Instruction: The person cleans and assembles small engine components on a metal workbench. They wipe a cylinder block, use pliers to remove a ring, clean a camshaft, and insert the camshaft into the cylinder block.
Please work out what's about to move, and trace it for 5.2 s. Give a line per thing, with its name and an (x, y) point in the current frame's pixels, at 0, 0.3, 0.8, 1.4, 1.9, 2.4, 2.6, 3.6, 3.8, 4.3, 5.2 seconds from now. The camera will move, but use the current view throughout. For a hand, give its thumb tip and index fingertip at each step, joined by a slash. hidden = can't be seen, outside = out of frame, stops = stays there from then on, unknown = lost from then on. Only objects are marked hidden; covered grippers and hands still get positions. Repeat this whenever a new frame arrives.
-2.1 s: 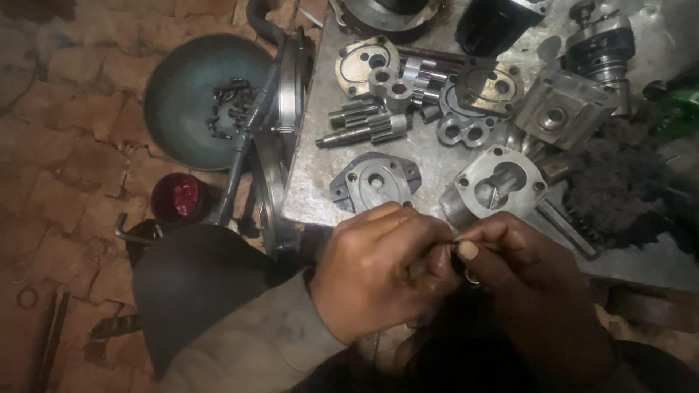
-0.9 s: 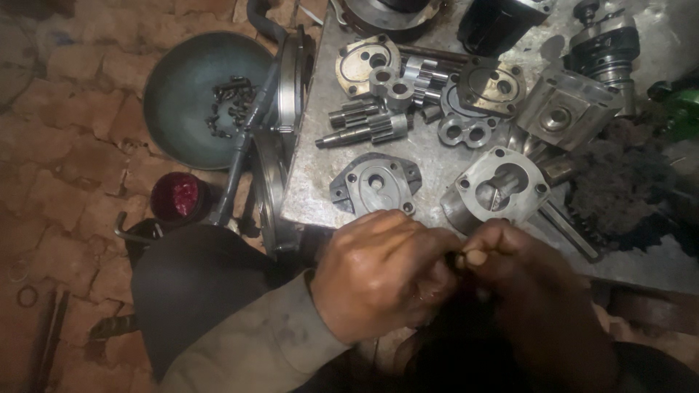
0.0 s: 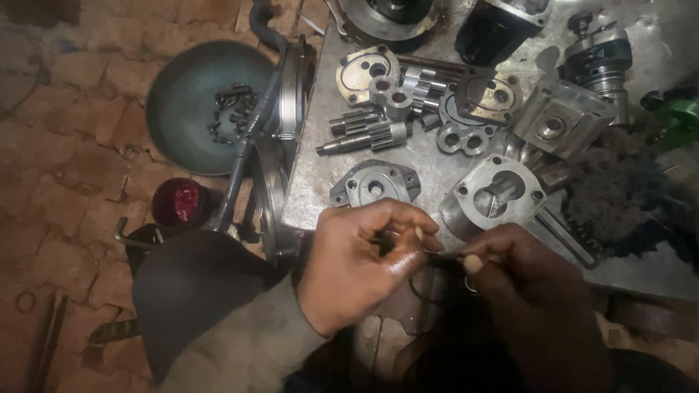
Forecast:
thin black rubber O-ring: (441, 267) (455, 257) (451, 255) (451, 250) (449, 246) (454, 246) (456, 247) stops
left hand: (420, 244)/(432, 228) (436, 258)/(445, 248) (437, 269)/(446, 254) (435, 258)/(444, 238) (432, 249)/(436, 234) (434, 252)/(441, 230) (441, 257)/(446, 242) (434, 252)/(438, 243) (439, 270)/(447, 246) (440, 278)/(446, 258) (440, 276)/(455, 251)
right hand: (471, 266)/(473, 268) (471, 263)/(472, 262) (470, 259)/(470, 258) (469, 256)/(461, 255) (466, 256)/(453, 251) (468, 255)/(458, 247) (475, 260)/(464, 255) stops

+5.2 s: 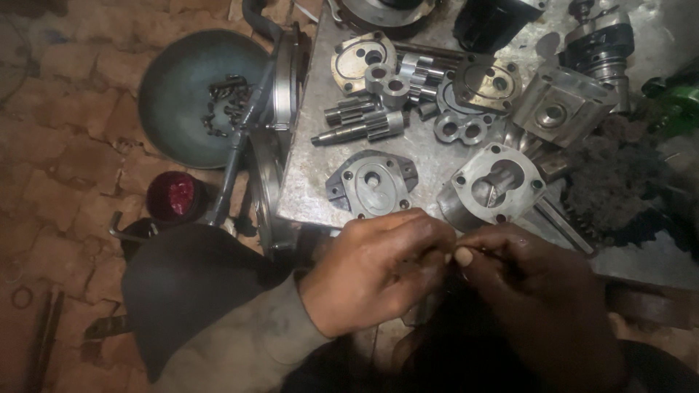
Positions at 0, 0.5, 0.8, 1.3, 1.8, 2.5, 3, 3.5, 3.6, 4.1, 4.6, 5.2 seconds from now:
thin black rubber O-ring: (457, 243) (466, 243) (463, 249) (442, 259) (444, 252) (465, 240) (459, 253) (457, 235) (463, 223) (443, 169) (395, 145) (384, 158)
left hand: (441, 268)/(456, 242) (437, 272)/(442, 250) (434, 261)/(442, 252) (428, 258)/(439, 256) (436, 256)/(441, 249) (458, 257)/(459, 240) (443, 260)/(451, 254) (443, 245)/(449, 236) (450, 233)/(454, 224) (433, 191)/(433, 168) (380, 157)/(386, 144) (373, 167)/(376, 157)
right hand: (466, 260)/(465, 252) (487, 252)/(485, 250) (483, 259)/(482, 258) (457, 276)/(458, 253) (463, 261)/(456, 248) (480, 252)/(476, 233) (485, 268)/(477, 251) (482, 248)/(467, 223) (488, 236)/(477, 212) (465, 177)/(461, 154) (415, 164)/(410, 134) (401, 170)/(398, 145)

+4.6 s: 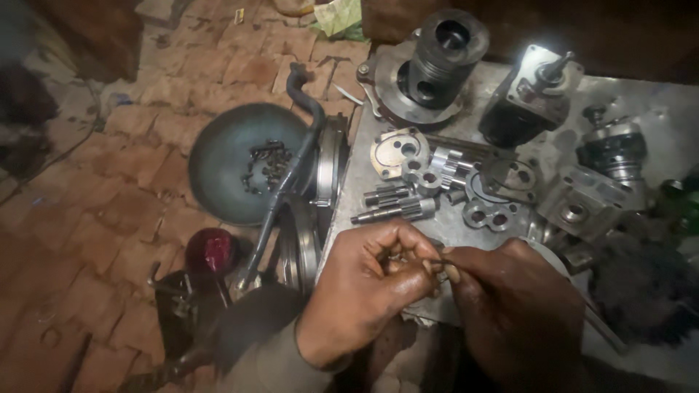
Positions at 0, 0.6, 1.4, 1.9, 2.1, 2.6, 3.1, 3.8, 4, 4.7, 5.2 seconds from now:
thin black rubber O-ring: (441, 262) (430, 270) stops
left hand: (429, 275)/(434, 263) (421, 280)/(423, 271) (428, 279)/(422, 273) (426, 285)/(421, 276) (423, 284)/(421, 274) (423, 284)/(421, 273) (424, 282)/(418, 279) (423, 287)/(419, 279) (416, 284)/(419, 277) stops
right hand: (458, 278)/(455, 252) (444, 280)/(442, 260) (445, 278)/(441, 258) (444, 280)/(439, 264) (446, 279)/(441, 267) (446, 282)/(440, 267) (438, 280)/(433, 269) (440, 283)/(438, 268) stops

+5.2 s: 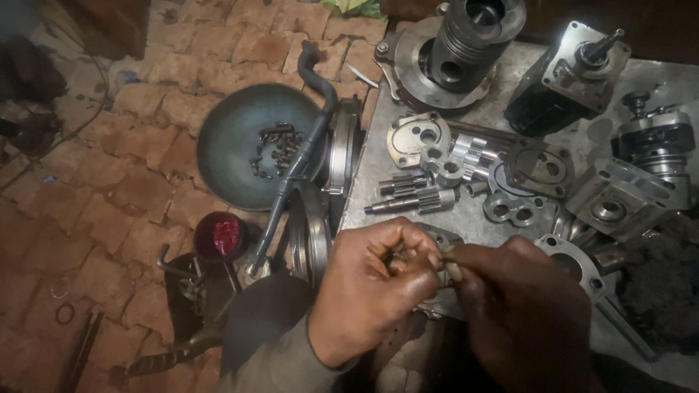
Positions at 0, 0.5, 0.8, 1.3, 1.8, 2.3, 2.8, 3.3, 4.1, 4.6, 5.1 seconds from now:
thin black rubber O-ring: (444, 260) (441, 241) (431, 257) (420, 260) (426, 258) (428, 259) (427, 263) (428, 259) (431, 252) (429, 262) (429, 262)
dark cleaning rag: (660, 285) (660, 285) (660, 285) (660, 285) (660, 285) (660, 285) (660, 285) (660, 285) (660, 285) outside outside
left hand: (435, 273)/(438, 266) (347, 180)/(348, 157) (285, 238)/(270, 196) (221, 382)/(213, 343) (398, 292)/(411, 240) (408, 278)/(415, 239) (412, 270)/(413, 241) (401, 257)/(412, 230) (385, 202)/(382, 178) (396, 224)/(383, 183) (374, 246)/(361, 193)
right hand: (462, 272)/(455, 257) (463, 257)/(460, 238) (429, 301)/(419, 267) (396, 308)/(416, 250) (385, 308)/(424, 248) (393, 352)/(431, 286) (393, 366)/(424, 292) (392, 317)/(421, 259) (461, 276)/(416, 240) (680, 286)/outside outside

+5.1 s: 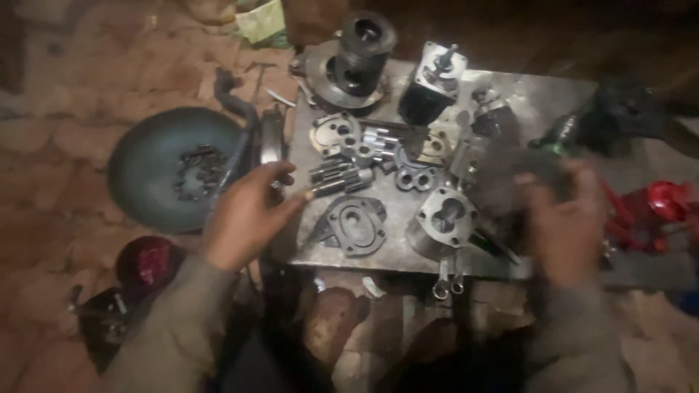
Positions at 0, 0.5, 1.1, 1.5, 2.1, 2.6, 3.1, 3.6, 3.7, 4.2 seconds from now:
dark cleaning rag: (521, 188) (338, 248) (417, 202) (542, 186) (527, 196) stops
figure-eight metal bushing block: (356, 150) (356, 150) (356, 150) (356, 150) (356, 137) (379, 170) (359, 197) (394, 188) (390, 187) (364, 204)
left hand: (311, 206)/(293, 169) (315, 235)/(314, 208) (378, 236)/(366, 173) (358, 177)/(312, 108) (366, 146)/(336, 106) (374, 155)/(377, 146) (373, 223)/(342, 161) (346, 197)/(313, 141) (329, 186)/(301, 141) (334, 192)/(322, 174)
right hand: (523, 193)/(538, 177) (352, 238)/(346, 224) (446, 176)/(437, 164) (533, 149)/(559, 140) (453, 160)/(460, 151) (416, 186)/(412, 151) (387, 212)/(383, 183) (412, 173)/(387, 180) (413, 175)/(390, 182) (360, 223)/(378, 206)

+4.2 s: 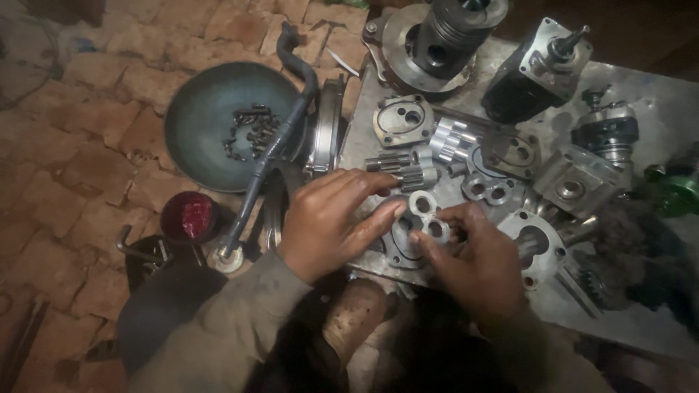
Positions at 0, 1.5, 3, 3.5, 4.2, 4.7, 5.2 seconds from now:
dark cleaning rag: (639, 251) (639, 251) (639, 251) (639, 251) (674, 275) (627, 240) (557, 249)
short steel gear shaft: (391, 162) (390, 162) (460, 223) (434, 212) (495, 222) (511, 233) (500, 243)
left hand: (401, 207)/(391, 181) (367, 174)/(366, 158) (462, 243)/(464, 204) (448, 233)/(434, 201) (485, 225)/(478, 217) (487, 257)/(490, 231) (486, 263)/(491, 246)
right hand: (420, 240)/(444, 223) (448, 206)/(463, 198) (477, 237)/(463, 200) (506, 225)/(503, 197) (634, 258)/(686, 230) (596, 264)/(636, 231) (607, 225)/(618, 211)

